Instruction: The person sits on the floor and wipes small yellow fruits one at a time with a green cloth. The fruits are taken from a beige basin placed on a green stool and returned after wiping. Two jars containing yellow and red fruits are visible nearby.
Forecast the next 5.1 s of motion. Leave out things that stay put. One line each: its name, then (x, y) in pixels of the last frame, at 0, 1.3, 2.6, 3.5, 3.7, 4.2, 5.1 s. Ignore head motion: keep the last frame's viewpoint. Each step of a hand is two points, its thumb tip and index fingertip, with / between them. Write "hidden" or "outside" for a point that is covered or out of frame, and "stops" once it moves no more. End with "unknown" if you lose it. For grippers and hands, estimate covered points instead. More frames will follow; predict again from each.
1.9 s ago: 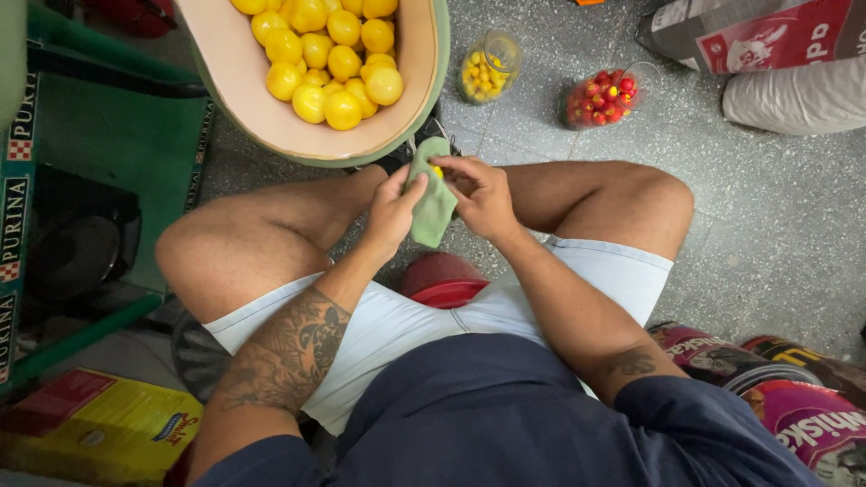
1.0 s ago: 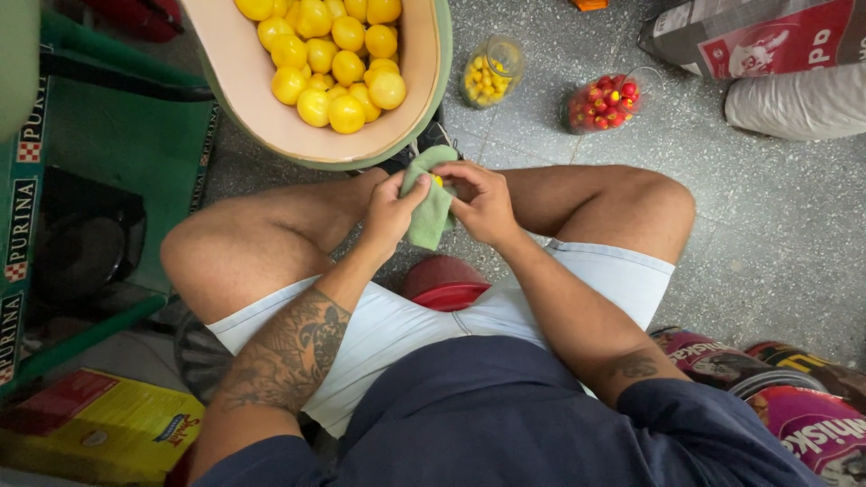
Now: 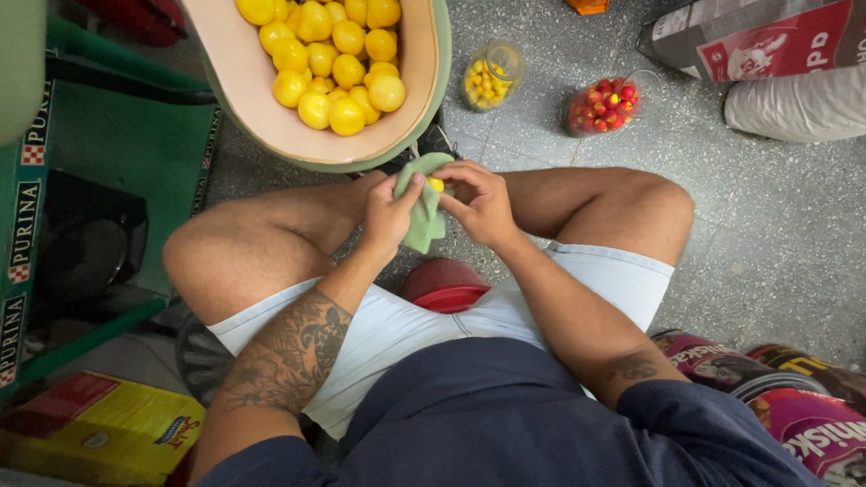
green cloth: (424, 207) (426, 200) (449, 194) (420, 212) stops
left hand: (426, 172)/(426, 176) (427, 182)/(424, 181) (447, 185)/(446, 165) (430, 187)/(423, 181) (419, 180)/(416, 177) (412, 181)/(409, 170) (415, 178)/(416, 170)

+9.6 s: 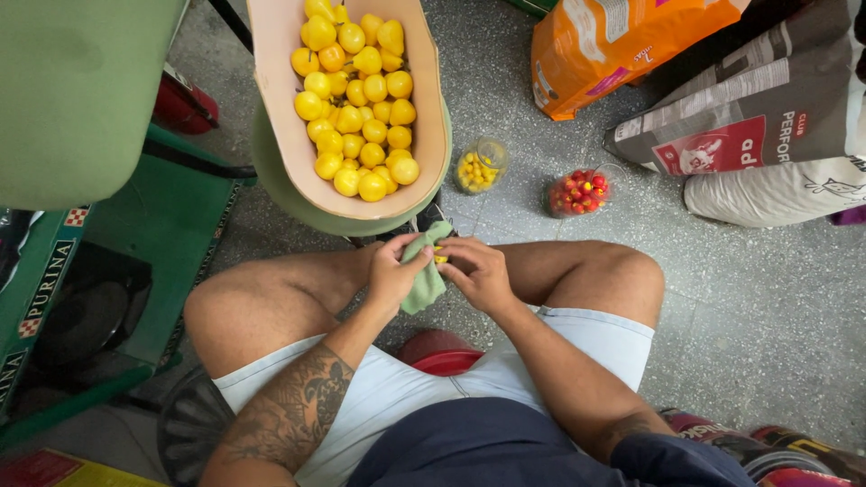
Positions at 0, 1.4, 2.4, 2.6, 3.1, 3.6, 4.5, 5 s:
green cloth: (425, 272) (435, 285) (428, 289) (424, 280) (440, 285) (428, 274) stops
small yellow fruit: hidden hidden (344, 105) (483, 148) (439, 258) (444, 255) stops
left hand: (434, 247)/(426, 234) (447, 262)/(439, 249) (441, 265)/(437, 250) (415, 247)/(423, 242) (427, 251)/(442, 260) (418, 250)/(424, 245) (431, 244)/(433, 238) (432, 247)/(429, 238)
right hand: (435, 264)/(436, 252) (457, 232)/(459, 224) (335, 131)/(319, 96) (450, 165)/(469, 119) (436, 273)/(433, 263) (442, 263)/(442, 259) (440, 264)/(441, 246) (439, 265)/(443, 248)

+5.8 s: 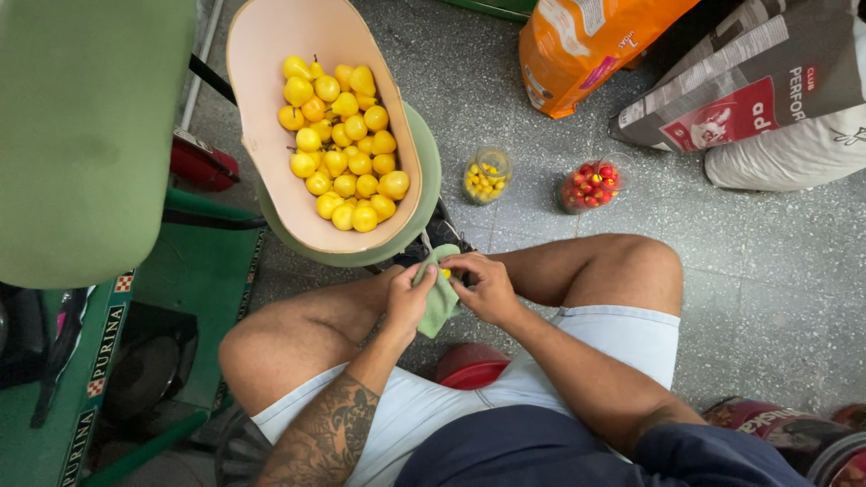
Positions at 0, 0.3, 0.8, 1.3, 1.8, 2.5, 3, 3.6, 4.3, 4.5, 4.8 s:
small yellow fruit: (445, 272) (449, 276) (445, 273) (442, 273) (446, 275) (446, 274) (445, 277) (446, 278) (447, 282) (457, 267) (498, 178)
right hand: (444, 279)/(440, 266) (441, 281)/(441, 270) (445, 281)/(443, 264) (440, 282)/(439, 265) (443, 281)/(439, 265) (446, 282)/(439, 264) (443, 286)/(442, 269) (442, 285)/(438, 269) (441, 291)/(436, 273) (452, 273)/(454, 254) (486, 204)/(509, 177)

